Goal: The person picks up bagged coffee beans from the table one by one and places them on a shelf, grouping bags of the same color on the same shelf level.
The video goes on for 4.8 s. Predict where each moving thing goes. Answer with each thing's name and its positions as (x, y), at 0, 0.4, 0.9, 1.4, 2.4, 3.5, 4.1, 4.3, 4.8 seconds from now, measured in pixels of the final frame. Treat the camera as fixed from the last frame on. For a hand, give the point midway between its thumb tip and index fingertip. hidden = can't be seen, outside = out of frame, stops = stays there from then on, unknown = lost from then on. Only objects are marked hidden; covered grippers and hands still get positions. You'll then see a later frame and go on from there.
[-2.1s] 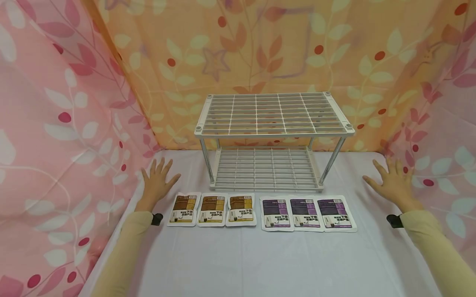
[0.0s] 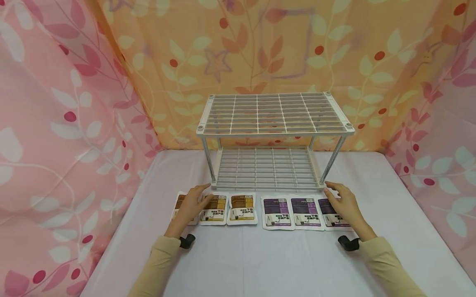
yellow-brown coffee bag: (242, 208) (242, 208) (242, 208) (242, 208) (244, 209) (244, 203) (253, 195) (256, 193) (263, 190)
left hand: (210, 190) (216, 195) (225, 200) (231, 202) (235, 204) (238, 202) (246, 200) (248, 200) (255, 197)
right hand: (326, 187) (309, 190) (288, 194) (269, 196) (256, 205) (255, 204) (262, 199) (265, 198) (272, 195)

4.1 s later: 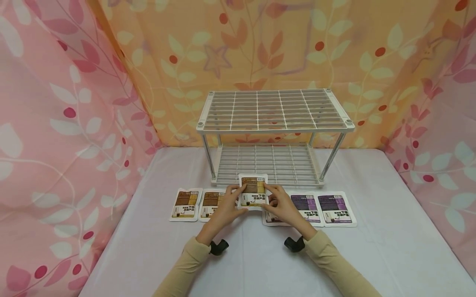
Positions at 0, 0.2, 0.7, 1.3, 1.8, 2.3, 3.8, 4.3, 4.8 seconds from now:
yellow-brown coffee bag: (253, 191) (256, 189) (263, 187) (271, 182) (280, 175) (289, 169) (315, 147) (318, 138) (321, 128)
left hand: (246, 197) (248, 196) (255, 194) (263, 190) (271, 184) (280, 180) (303, 162) (308, 156) (313, 146)
right hand: (262, 195) (265, 194) (272, 192) (280, 188) (290, 184) (299, 180) (328, 164) (333, 156) (336, 145)

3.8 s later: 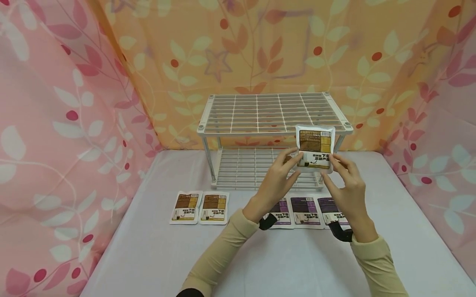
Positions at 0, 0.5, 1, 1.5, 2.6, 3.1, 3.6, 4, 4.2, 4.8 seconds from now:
yellow-brown coffee bag: (315, 148) (317, 140) (320, 130) (320, 121) (320, 115) stops
left hand: (303, 163) (307, 157) (312, 148) (313, 139) (316, 126) (316, 127) (315, 132) (310, 137) (307, 139) (298, 148)
right hand: (327, 165) (332, 158) (335, 147) (335, 137) (337, 124) (336, 123) (336, 125) (332, 131) (331, 133) (318, 145)

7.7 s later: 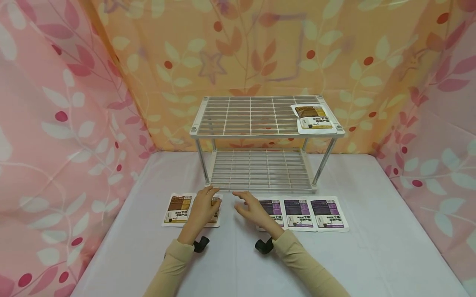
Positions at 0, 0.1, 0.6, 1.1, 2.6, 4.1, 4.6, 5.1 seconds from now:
yellow-brown coffee bag: (207, 210) (207, 210) (207, 210) (208, 210) (211, 209) (230, 194) (237, 190) (244, 185)
left hand: (219, 196) (216, 197) (207, 204) (205, 207) (210, 209) (222, 197) (229, 194) (235, 193)
right hand: (233, 201) (232, 202) (223, 209) (218, 212) (222, 211) (241, 200) (247, 197) (254, 194)

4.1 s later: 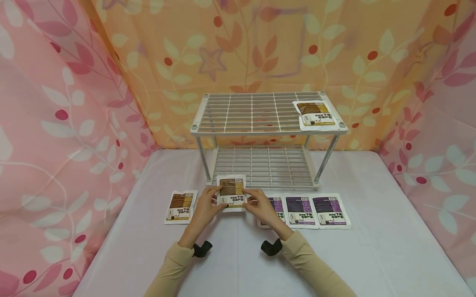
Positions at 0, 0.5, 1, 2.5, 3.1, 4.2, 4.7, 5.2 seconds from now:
yellow-brown coffee bag: (231, 192) (238, 188) (245, 183) (259, 168) (263, 160) (268, 142) (267, 135) (266, 129)
left hand: (223, 195) (230, 192) (236, 190) (249, 177) (252, 170) (258, 162) (258, 155) (257, 147)
right hand: (242, 198) (249, 195) (255, 192) (269, 179) (274, 172) (279, 163) (279, 155) (277, 146)

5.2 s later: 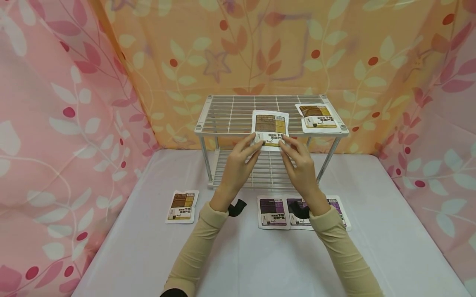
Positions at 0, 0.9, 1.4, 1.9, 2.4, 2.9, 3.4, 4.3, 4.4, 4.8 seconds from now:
yellow-brown coffee bag: (270, 130) (271, 121) stops
left hand: (261, 148) (264, 135) (264, 131) (266, 131) (266, 133) (262, 139) (254, 148) (237, 168) (234, 170) (222, 178)
right hand: (280, 147) (281, 135) (282, 131) (280, 131) (281, 131) (277, 138) (269, 148) (245, 176) (242, 179) (236, 185)

